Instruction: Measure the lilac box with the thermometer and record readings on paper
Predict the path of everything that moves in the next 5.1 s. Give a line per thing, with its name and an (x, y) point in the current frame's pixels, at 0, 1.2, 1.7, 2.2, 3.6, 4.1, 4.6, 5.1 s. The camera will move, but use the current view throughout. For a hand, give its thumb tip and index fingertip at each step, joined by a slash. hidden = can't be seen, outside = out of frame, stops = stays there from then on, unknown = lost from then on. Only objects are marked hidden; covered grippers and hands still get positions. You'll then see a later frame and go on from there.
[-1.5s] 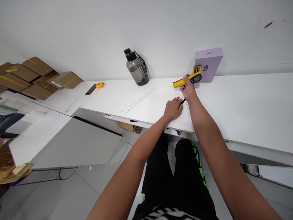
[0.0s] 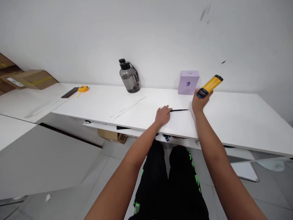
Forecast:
yellow infrared thermometer: (209, 87) (223, 99) stops
black pen: (179, 110) (172, 112) (181, 110) (190, 108) (192, 109) stops
left hand: (168, 112)/(171, 109) (169, 114)/(170, 115) (168, 112)/(169, 113) (169, 115)/(166, 110) stops
right hand: (196, 90)/(204, 85) (178, 112)/(174, 108) unknown

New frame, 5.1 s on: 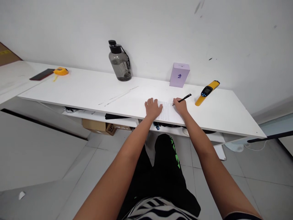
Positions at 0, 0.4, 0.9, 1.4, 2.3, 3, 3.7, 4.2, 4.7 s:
yellow infrared thermometer: (207, 92) (207, 92) (207, 92) (207, 92) (211, 89) (206, 90) (203, 91) (198, 89) (197, 88)
black pen: (183, 100) (182, 99) (184, 100) (183, 101) (176, 96) stops
left hand: (161, 105)/(157, 101) (161, 105)/(157, 101) (158, 104)/(154, 101) (158, 103)/(151, 99) (158, 103)/(150, 98) (158, 103)/(150, 98) (159, 99)/(152, 93) (169, 93)/(163, 86) (182, 69)/(173, 59)
right hand: (174, 99)/(175, 104) (174, 100)/(175, 105) (176, 94)/(174, 101) (175, 95)/(174, 101) (194, 95)/(212, 91) (205, 98)/(212, 92) (199, 98)/(206, 92) (197, 97)/(203, 91) (197, 95)/(204, 87)

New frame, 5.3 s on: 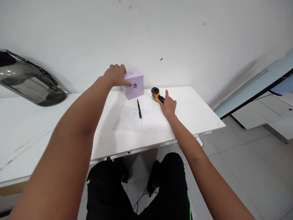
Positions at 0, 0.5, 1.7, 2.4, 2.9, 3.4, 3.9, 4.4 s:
yellow infrared thermometer: (157, 96) (160, 92) (60, 25) hidden hidden hidden (47, 24) (63, 33)
lilac box: (133, 84) (127, 84) hidden (46, 15) outside outside (69, 39) (77, 48)
left hand: (134, 80)/(125, 72) (133, 93)/(120, 85) unknown
right hand: (161, 101)/(166, 90) (163, 99)/(168, 90) (92, 47)/(97, 58) (66, 55)/(93, 76) (71, 81)/(99, 93) (62, 80)/(98, 95) (69, 49)/(94, 67) (75, 46)/(95, 65)

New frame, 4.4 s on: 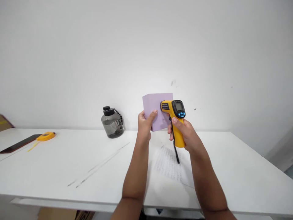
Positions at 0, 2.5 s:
yellow infrared thermometer: (175, 116) (171, 123)
lilac box: (157, 111) (157, 102)
left hand: (156, 109)/(151, 109) (146, 114)/(139, 101)
right hand: (171, 117)/(167, 120) (156, 143)/(159, 136)

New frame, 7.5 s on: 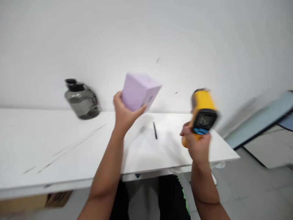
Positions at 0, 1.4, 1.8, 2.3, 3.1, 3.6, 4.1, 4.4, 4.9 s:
yellow infrared thermometer: (202, 115) (174, 122) (174, 122) (176, 123) stops
black pen: (155, 130) (155, 130) (155, 130) (163, 120) (169, 128) (172, 126) (170, 128) stops
lilac box: (140, 93) hidden (135, 112) stops
right hand: (182, 128)/(183, 123) (172, 126)/(176, 120) (170, 118)/(177, 109) (166, 116)/(164, 117) (160, 126)/(161, 132) (162, 123)/(164, 128) (160, 123)/(160, 132) (159, 126)/(162, 132) (159, 127)/(162, 132)

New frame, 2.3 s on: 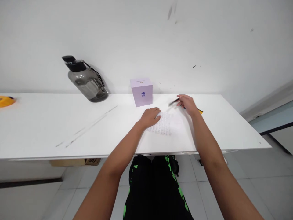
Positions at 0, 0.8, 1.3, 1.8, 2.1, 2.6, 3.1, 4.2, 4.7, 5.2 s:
black pen: (174, 101) (182, 111) (185, 109) (183, 111) (182, 110) (182, 111) (182, 110) (182, 110) (182, 110) (185, 112)
left hand: (160, 116)/(162, 113) (162, 115)/(163, 117) (168, 123)/(164, 115) (168, 119)/(168, 116) (168, 122)/(168, 115) stops
right hand: (177, 98)/(175, 98) (170, 109)/(172, 115) (173, 105)/(175, 110) (171, 106)/(171, 115) (169, 108)/(173, 115) (170, 109)/(173, 115) (170, 110)/(173, 116) (171, 109)/(173, 115) (171, 109)/(174, 115) (173, 105)/(174, 111)

